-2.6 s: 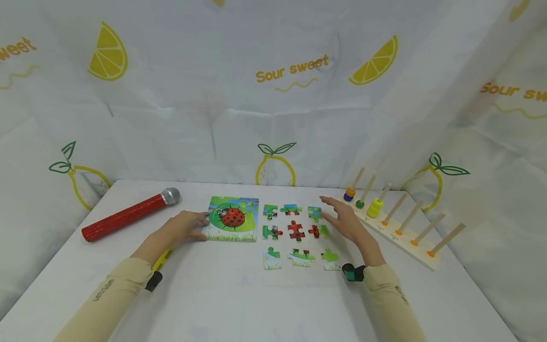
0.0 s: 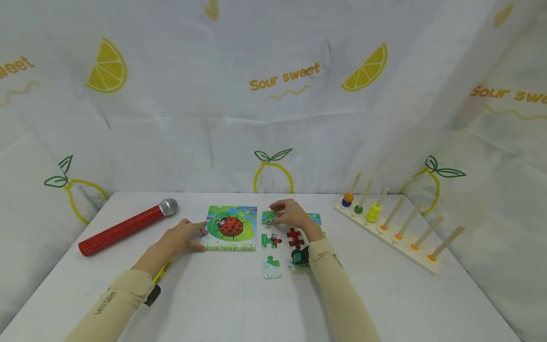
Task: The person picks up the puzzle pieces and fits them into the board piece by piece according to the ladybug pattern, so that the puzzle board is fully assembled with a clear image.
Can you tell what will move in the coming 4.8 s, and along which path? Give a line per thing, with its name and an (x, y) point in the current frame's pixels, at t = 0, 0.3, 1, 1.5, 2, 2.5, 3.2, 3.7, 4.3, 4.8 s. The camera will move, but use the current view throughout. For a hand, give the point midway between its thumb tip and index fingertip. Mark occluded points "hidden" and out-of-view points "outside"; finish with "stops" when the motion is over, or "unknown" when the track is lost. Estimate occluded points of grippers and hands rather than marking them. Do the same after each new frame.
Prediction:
green corner puzzle piece with ladybug antenna: (268, 219) (267, 219) (264, 215) (252, 216) (238, 216) (228, 217) (222, 215) stops
right hand: (277, 216) (276, 219) (276, 213) (265, 215) (252, 215) (243, 214) (234, 215) stops

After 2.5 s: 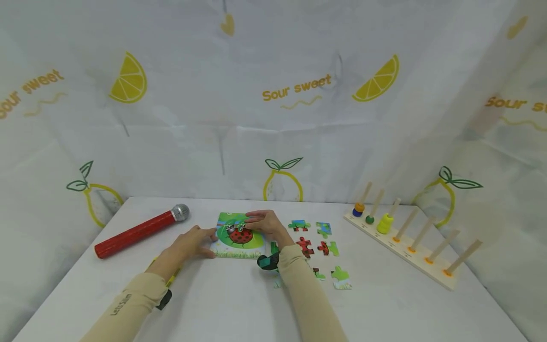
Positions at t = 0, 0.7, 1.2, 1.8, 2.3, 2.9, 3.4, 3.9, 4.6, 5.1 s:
green corner puzzle piece with ladybug antenna: (238, 223) (232, 222) (231, 222) (230, 221) stops
right hand: (252, 221) (243, 221) (244, 222) (241, 223) (244, 222) (238, 220) (259, 214) (302, 212) (310, 223) (307, 223)

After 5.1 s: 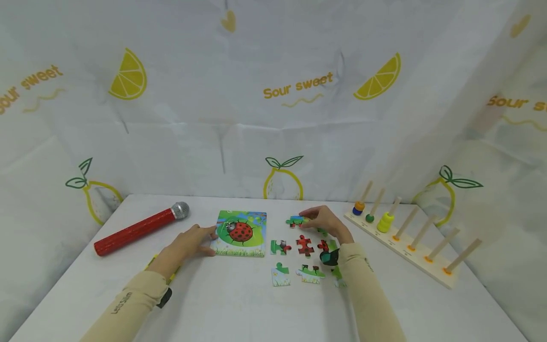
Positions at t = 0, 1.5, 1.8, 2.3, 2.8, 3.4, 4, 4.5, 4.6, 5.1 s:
blue and green edge puzzle piece with red tab: (297, 220) (276, 217) (263, 218) (250, 217) (246, 216) stops
right hand: (307, 221) (289, 218) (277, 218) (263, 218) (255, 217) stops

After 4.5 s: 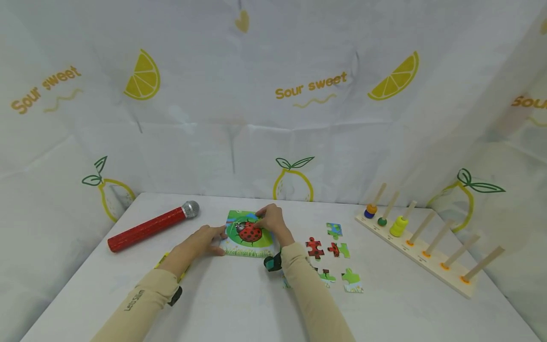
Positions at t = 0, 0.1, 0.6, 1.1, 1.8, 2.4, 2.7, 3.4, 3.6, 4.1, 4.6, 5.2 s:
blue and light green corner puzzle piece: (334, 229) (334, 229) (334, 229) (334, 229) (334, 229) (334, 229) (334, 231) (331, 230) (331, 231) (332, 226) (312, 223) (287, 221)
right hand: (260, 222) (261, 221) (264, 220) (267, 217) (323, 213) (346, 228) (344, 229) (342, 229) (342, 229) (343, 225) (324, 223) (299, 221)

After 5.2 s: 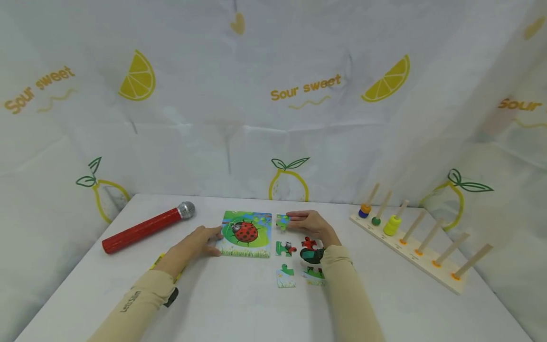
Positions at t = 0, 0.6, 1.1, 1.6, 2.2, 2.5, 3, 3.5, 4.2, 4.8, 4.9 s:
blue and light green corner puzzle piece: (283, 221) (265, 219) (261, 220) (260, 220) (262, 218) stops
right hand: (294, 221) (277, 219) (272, 220) (269, 220) (270, 221) (270, 220) (285, 220) (297, 233) (293, 249) (299, 243) (297, 242)

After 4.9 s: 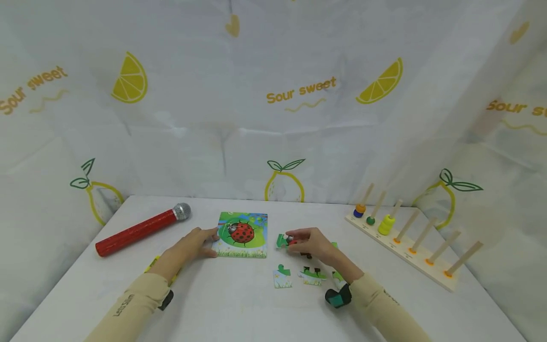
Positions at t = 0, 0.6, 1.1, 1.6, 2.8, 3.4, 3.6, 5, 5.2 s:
green edge puzzle piece with ladybug face: (285, 241) (263, 238) (236, 234) (230, 233) stops
right hand: (294, 242) (273, 240) (249, 237) (240, 236) (239, 235) (238, 231) stops

